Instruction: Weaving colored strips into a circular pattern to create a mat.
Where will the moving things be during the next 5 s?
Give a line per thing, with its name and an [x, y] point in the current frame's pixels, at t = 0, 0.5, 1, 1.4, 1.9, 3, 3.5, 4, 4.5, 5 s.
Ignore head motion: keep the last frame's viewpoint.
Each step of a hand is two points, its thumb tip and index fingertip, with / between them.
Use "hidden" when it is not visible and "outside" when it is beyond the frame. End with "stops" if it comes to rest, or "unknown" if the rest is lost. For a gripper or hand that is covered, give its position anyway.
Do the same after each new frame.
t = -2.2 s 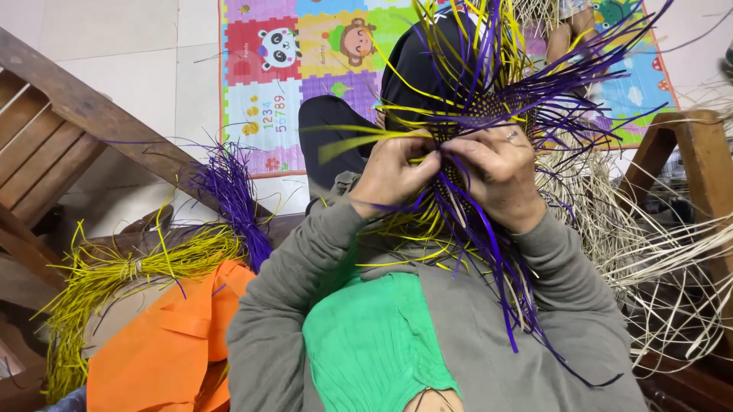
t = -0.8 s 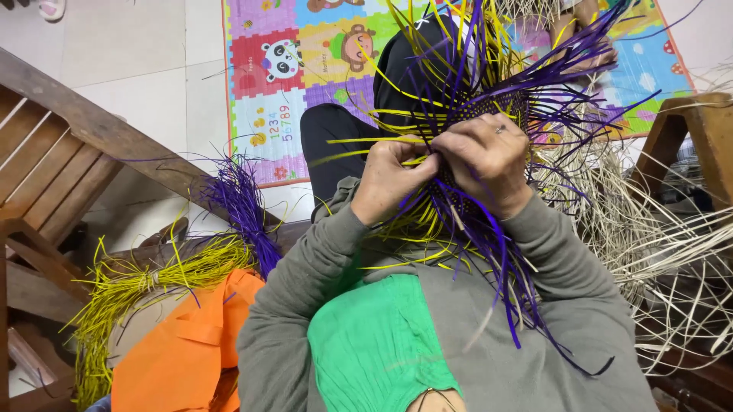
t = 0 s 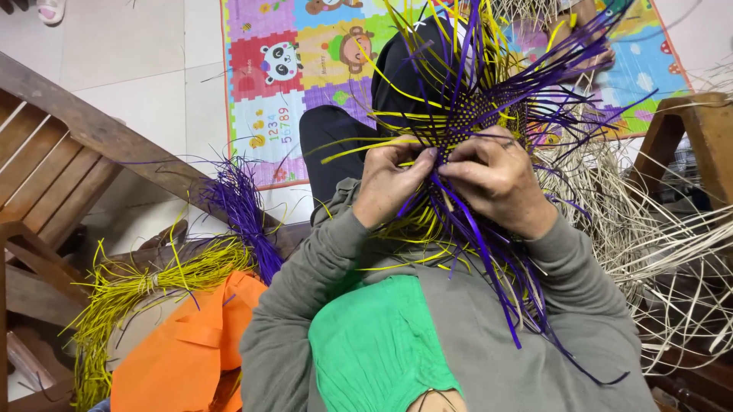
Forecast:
left hand: [434, 153]/[435, 154] [434, 167]/[436, 153] [432, 155]/[429, 155] [421, 172]/[420, 170] [418, 170]/[416, 170] [414, 169]/[411, 167] [410, 160]/[408, 154] [413, 163]/[417, 162] [415, 157]/[407, 167] [414, 155]/[419, 156]
right hand: [448, 169]/[441, 171] [444, 160]/[432, 149] [448, 163]/[445, 159] [398, 213]/[386, 197] [393, 224]/[384, 211] [419, 159]/[424, 151] [419, 155]/[420, 150] [437, 157]/[426, 165] [424, 146]/[420, 143] [435, 164]/[430, 165]

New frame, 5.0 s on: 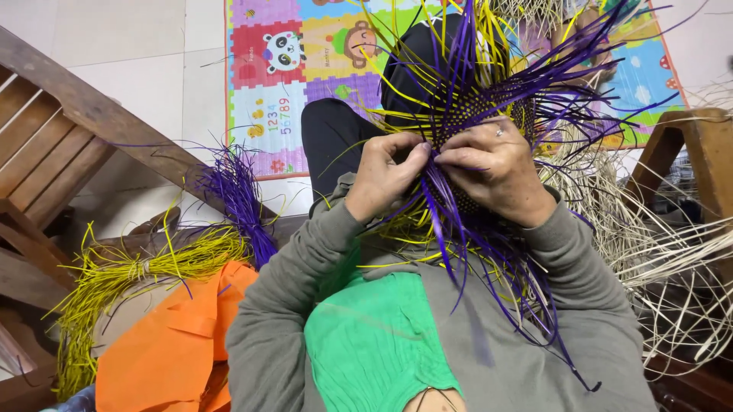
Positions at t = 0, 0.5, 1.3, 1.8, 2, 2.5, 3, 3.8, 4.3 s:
purple and yellow woven mat: [483, 147] [479, 150] [498, 139] [496, 140] [493, 139] [494, 141] [498, 149] [491, 148] [483, 146]
left hand: [425, 150]/[429, 151] [427, 148]/[426, 153] [434, 149]/[431, 149] [442, 158]/[431, 147] [440, 160]/[432, 147] [434, 152]/[435, 141] [435, 164]/[426, 166] [410, 163]/[422, 158] [423, 157]/[428, 158]
right hand: [446, 160]/[441, 161] [438, 140]/[437, 137] [449, 166]/[445, 164] [450, 158]/[445, 144] [450, 158]/[443, 142] [446, 162]/[442, 155] [409, 211]/[402, 212] [463, 168]/[453, 153] [445, 159]/[438, 153]

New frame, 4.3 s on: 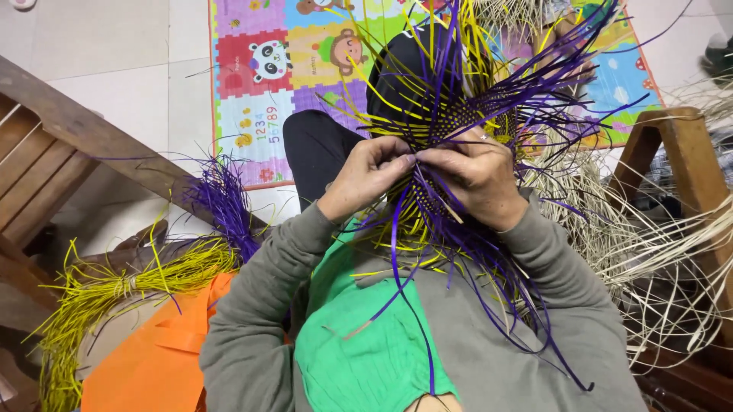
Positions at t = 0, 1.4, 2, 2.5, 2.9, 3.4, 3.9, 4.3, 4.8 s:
left hand: [409, 162]/[414, 163] [410, 163]/[410, 162] [416, 167]/[417, 163] [412, 168]/[420, 158] [420, 167]/[421, 171] [421, 164]/[412, 155] [419, 163]/[418, 153] [416, 153]/[414, 153] [399, 168]/[396, 171]
right hand: [431, 165]/[423, 159] [418, 154]/[418, 146] [426, 149]/[417, 152] [425, 155]/[422, 148] [428, 143]/[426, 144] [446, 167]/[429, 160] [432, 156]/[428, 153] [434, 188]/[438, 183] [376, 214]/[370, 212]

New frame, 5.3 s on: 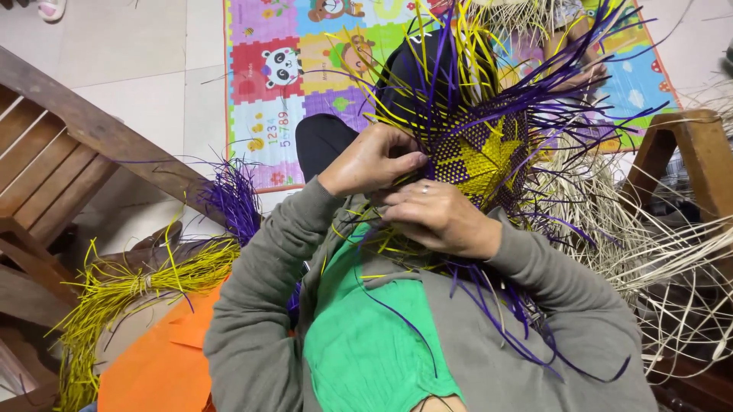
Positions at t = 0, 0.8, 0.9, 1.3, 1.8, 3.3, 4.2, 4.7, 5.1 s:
left hand: [418, 164]/[413, 169] [404, 158]/[412, 163] [409, 161]/[414, 162] [418, 164]/[422, 161] [419, 165]/[426, 163] [423, 158]/[428, 150] [424, 159]/[427, 159] [428, 174]/[427, 160] [431, 158]/[431, 148]
right hand: [396, 219]/[388, 218] [435, 154]/[426, 156] [433, 150]/[423, 153] [424, 152]/[428, 146] [433, 152]/[428, 151] [437, 159]/[436, 157] [533, 231]/[529, 228] [435, 157]/[425, 139] [442, 171]/[439, 164]

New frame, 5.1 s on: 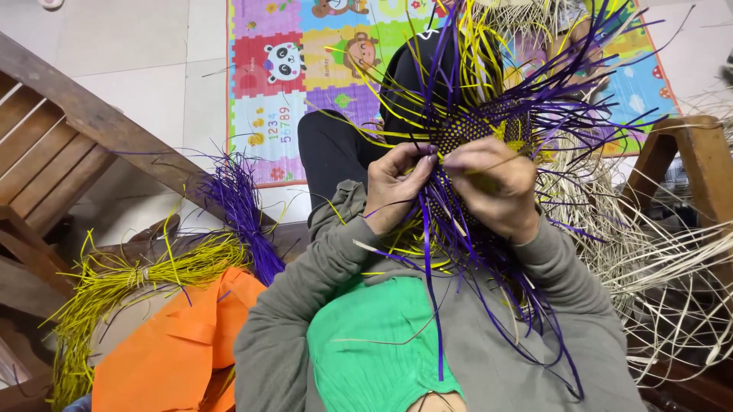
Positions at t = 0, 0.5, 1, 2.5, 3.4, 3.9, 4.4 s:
left hand: [436, 159]/[436, 149] [424, 168]/[418, 170] [407, 158]/[415, 156] [418, 157]/[422, 157] [412, 156]/[414, 154] [371, 168]/[375, 166] [299, 180]/[303, 176]
right hand: [447, 172]/[444, 165] [408, 217]/[396, 215] [505, 142]/[487, 131] [445, 166]/[442, 164] [448, 157]/[444, 158] [442, 161]/[439, 163] [442, 162]/[439, 164]

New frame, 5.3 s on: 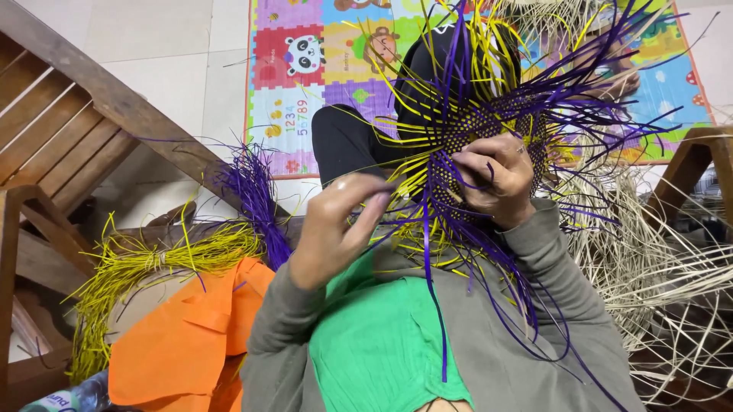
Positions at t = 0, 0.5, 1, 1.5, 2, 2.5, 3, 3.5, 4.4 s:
purple and yellow woven mat: [488, 156] [488, 154] [465, 132] [470, 135] [493, 132] [490, 130] [497, 128] [502, 129] [457, 126]
left hand: [384, 196]/[395, 189] [428, 151]/[428, 168] [415, 142]/[421, 151] [421, 201]/[415, 181] [361, 216]/[355, 228] [344, 206]/[345, 224] [337, 206]/[344, 219] [314, 216]/[320, 217] [276, 223]/[283, 220]
right hand: [458, 155]/[455, 160] [458, 155]/[453, 156] [435, 246]/[440, 232] [453, 245]/[458, 238] [467, 231]/[469, 231] [464, 230]/[466, 230] [488, 245]/[489, 240] outside [623, 305]/[680, 225]

